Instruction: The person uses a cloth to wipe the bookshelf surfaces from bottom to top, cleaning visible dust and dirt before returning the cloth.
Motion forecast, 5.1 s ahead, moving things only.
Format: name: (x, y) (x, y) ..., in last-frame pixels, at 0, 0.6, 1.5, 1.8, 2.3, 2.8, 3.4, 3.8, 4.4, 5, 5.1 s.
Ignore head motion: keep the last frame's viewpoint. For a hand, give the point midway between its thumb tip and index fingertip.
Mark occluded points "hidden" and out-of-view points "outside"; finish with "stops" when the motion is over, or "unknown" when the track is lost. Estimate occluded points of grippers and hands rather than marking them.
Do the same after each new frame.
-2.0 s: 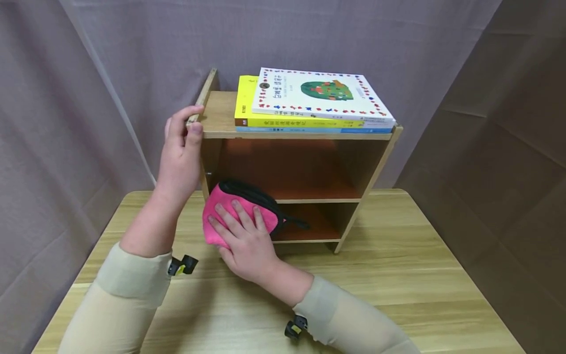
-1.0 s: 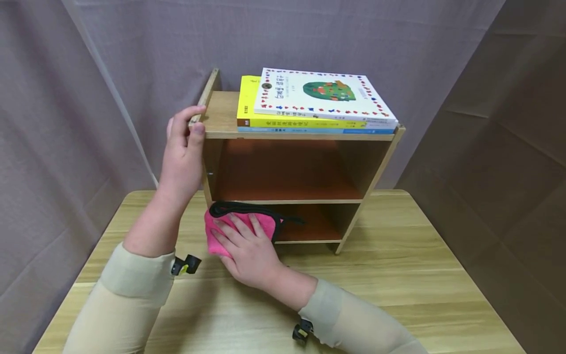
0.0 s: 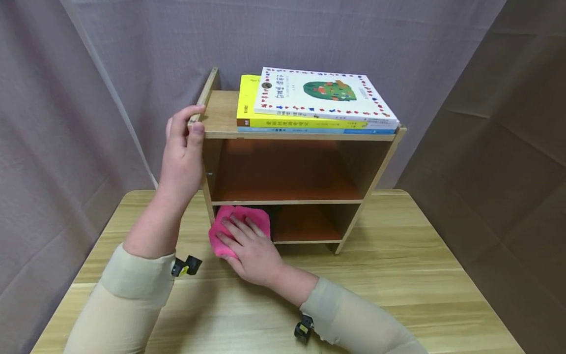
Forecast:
pink cleaning cloth with black trim: (240, 227) (240, 228) (240, 227) (239, 226) (235, 227) (237, 229) (246, 234) (255, 243) (274, 246) (299, 215) (302, 211)
right hand: (230, 244) (234, 243) (239, 237) (241, 238) (242, 242) (250, 240) (262, 245) (269, 253) (290, 258) (312, 229) (315, 226)

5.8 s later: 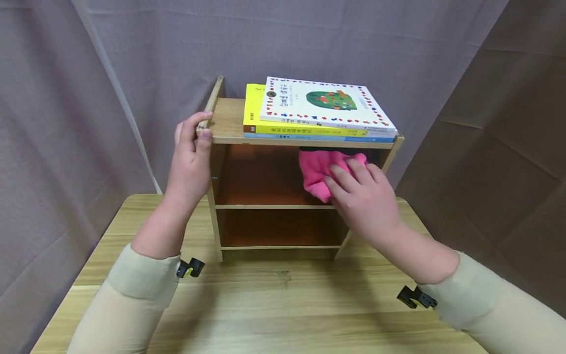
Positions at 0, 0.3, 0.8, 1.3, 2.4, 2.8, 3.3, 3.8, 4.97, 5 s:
pink cleaning cloth with black trim: (327, 170) (335, 163) (339, 161) (340, 161) (330, 175) (324, 176) (319, 178) (308, 178) (286, 177) (285, 177)
right hand: (336, 184) (346, 172) (356, 165) (358, 167) (333, 189) (322, 189) (314, 192) (303, 193) (276, 194) (275, 194)

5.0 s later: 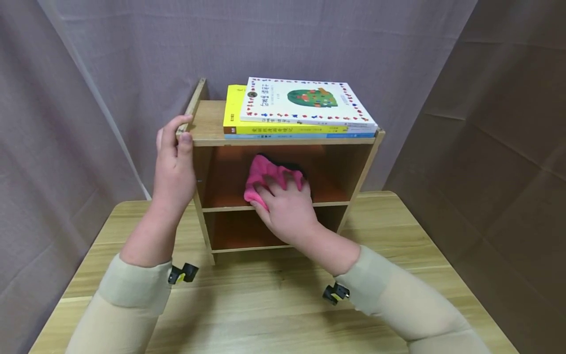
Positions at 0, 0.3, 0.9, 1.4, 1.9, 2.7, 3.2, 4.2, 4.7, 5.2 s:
pink cleaning cloth with black trim: (272, 177) (263, 178) (248, 180) (236, 180) (229, 182) (230, 176) (227, 171) (209, 180) (202, 174) (201, 173)
right hand: (262, 194) (254, 195) (239, 198) (226, 200) (219, 200) (231, 189) (236, 179) (214, 161) (203, 157) (208, 170)

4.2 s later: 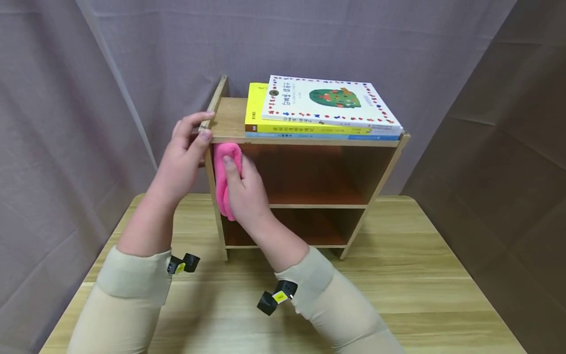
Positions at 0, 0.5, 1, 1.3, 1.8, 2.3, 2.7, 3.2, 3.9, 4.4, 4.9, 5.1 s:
pink cleaning cloth with black trim: (227, 177) (221, 171) (220, 170) (224, 172) (232, 179) (236, 186) (236, 187) (246, 187) (273, 193) (307, 200) (356, 192) (384, 186)
right hand: (233, 158) (223, 153) (227, 167) (230, 180) (237, 195) (230, 207) (235, 205) (250, 208) (281, 216) (312, 222) (358, 218) (382, 211)

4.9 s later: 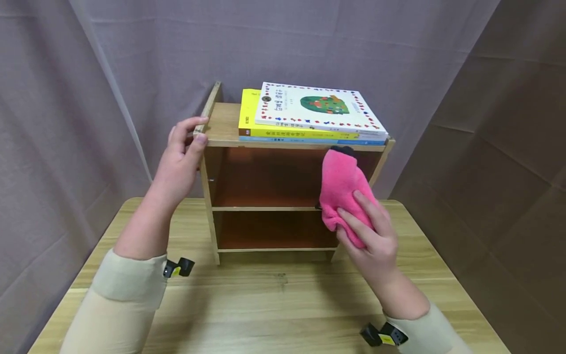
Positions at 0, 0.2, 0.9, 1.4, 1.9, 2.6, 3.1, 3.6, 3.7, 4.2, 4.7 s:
pink cleaning cloth with black trim: (345, 194) (371, 187) (453, 166) (398, 184) (374, 200) (369, 196) (368, 189) (373, 184) (374, 182) (384, 166) (385, 158)
right hand: (347, 219) (369, 211) (446, 184) (401, 195) (388, 196) (375, 190) (372, 183) (379, 178) (382, 176) (393, 163) (364, 160)

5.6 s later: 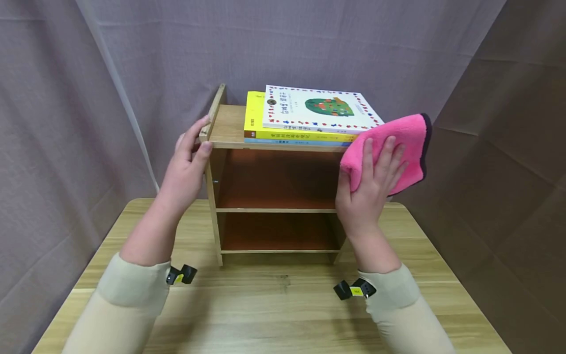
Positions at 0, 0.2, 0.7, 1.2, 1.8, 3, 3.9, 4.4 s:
pink cleaning cloth with black trim: (387, 155) (387, 155) (383, 157) (379, 158) (343, 161) (288, 160) (257, 159) (233, 157)
left hand: (221, 129) (217, 137) (220, 164) (223, 189) (225, 202) stops

